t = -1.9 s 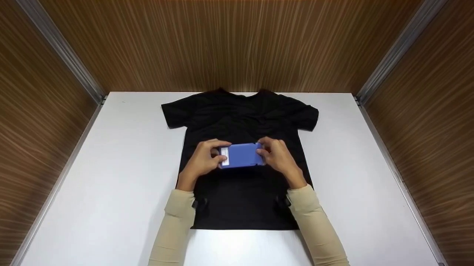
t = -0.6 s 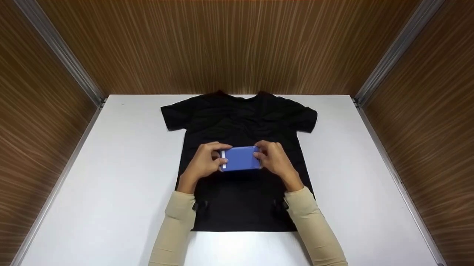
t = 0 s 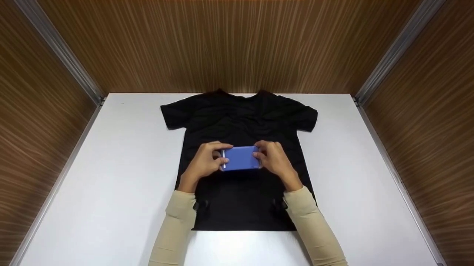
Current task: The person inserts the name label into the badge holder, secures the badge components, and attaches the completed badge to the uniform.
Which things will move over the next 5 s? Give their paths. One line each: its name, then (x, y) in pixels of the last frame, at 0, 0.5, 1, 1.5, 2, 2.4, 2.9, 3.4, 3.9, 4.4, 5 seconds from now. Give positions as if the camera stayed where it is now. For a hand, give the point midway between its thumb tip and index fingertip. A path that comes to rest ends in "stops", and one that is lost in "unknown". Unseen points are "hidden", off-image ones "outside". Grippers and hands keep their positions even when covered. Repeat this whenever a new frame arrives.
left hand: (235, 153) (234, 152) (237, 154) (237, 154) (237, 153) (235, 153) (237, 155) (245, 157) stops
right hand: (257, 149) (256, 149) (257, 150) (257, 151) (256, 151) (256, 152) (255, 151) (251, 151) (251, 151) (256, 146) (272, 144)

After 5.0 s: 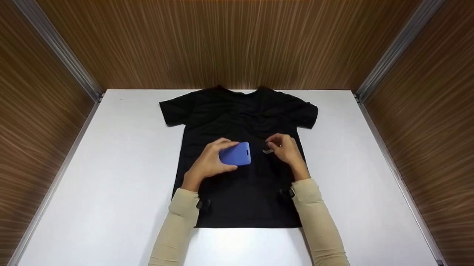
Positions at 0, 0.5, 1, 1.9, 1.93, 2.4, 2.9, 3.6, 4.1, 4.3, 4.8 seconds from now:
metal badge clip with clear strap: (271, 151) (273, 151) (272, 154) (272, 158) (272, 158) (269, 156) (270, 157) (267, 155) (263, 154) (260, 155) (256, 156)
right hand: (272, 141) (275, 147) (278, 149) (278, 156) (278, 157) (277, 156) (276, 155) (274, 155) (270, 154) (268, 154) (263, 154)

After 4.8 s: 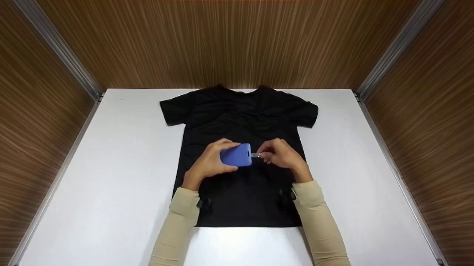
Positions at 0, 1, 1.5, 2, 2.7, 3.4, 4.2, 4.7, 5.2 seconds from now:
blue badge holder: (236, 154) (236, 154) (236, 154) (236, 154) (236, 154) (244, 160) (240, 163) (242, 167) (237, 167)
metal badge clip with clear strap: (256, 155) (255, 154) (254, 154) (252, 153) (249, 150) (246, 152) stops
right hand: (264, 154) (263, 153) (262, 151) (260, 151) (257, 149) (255, 151) (251, 153) (251, 153) (251, 149)

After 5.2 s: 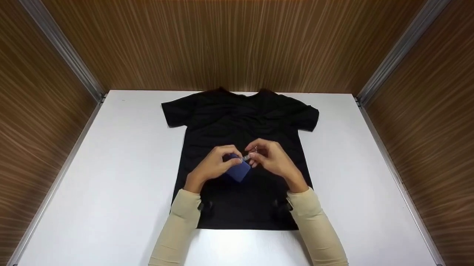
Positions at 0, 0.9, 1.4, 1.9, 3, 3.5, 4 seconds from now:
blue badge holder: (238, 169) (234, 172) (237, 167) (233, 170) (232, 170) (229, 172) (228, 173)

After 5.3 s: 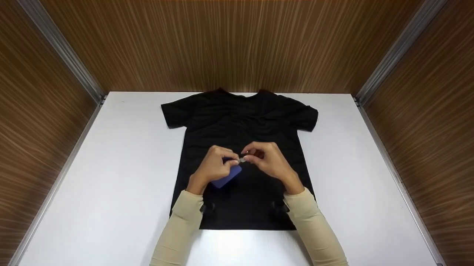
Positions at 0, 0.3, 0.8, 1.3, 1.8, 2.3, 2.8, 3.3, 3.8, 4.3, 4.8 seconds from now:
blue badge holder: (226, 174) (227, 174) (231, 170) (232, 160) (238, 165) (237, 167) (242, 170) (245, 172) (245, 175) (244, 177) (242, 176)
left hand: (242, 161) (242, 161) (246, 160) (248, 155) (248, 151) (249, 152) (251, 157) (253, 156) (253, 151) stops
right hand: (248, 154) (248, 154) (250, 153) (249, 152) (250, 147) (251, 147) stops

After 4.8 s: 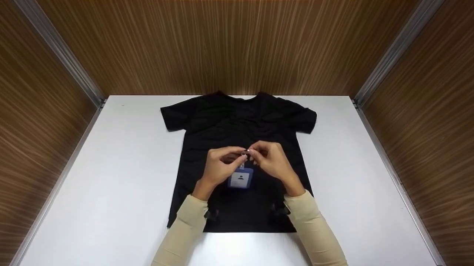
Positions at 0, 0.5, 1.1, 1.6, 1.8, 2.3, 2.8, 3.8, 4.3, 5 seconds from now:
blue badge holder: (241, 178) (241, 181) (242, 182) (243, 181) (242, 182) (244, 183) (245, 184) (244, 182) (246, 177) (239, 158)
metal badge clip with clear strap: (244, 157) (244, 159) (245, 160) (245, 160) (245, 160) (245, 160) (247, 162) (246, 160) (247, 157) (241, 133)
left hand: (249, 153) (249, 154) (250, 154) (249, 154) (249, 155) (249, 154) (250, 156) (251, 154) (249, 146) (243, 125)
right hand: (253, 151) (253, 152) (254, 152) (254, 152) (254, 152) (253, 152) (255, 151) (254, 153) (256, 149) (271, 117)

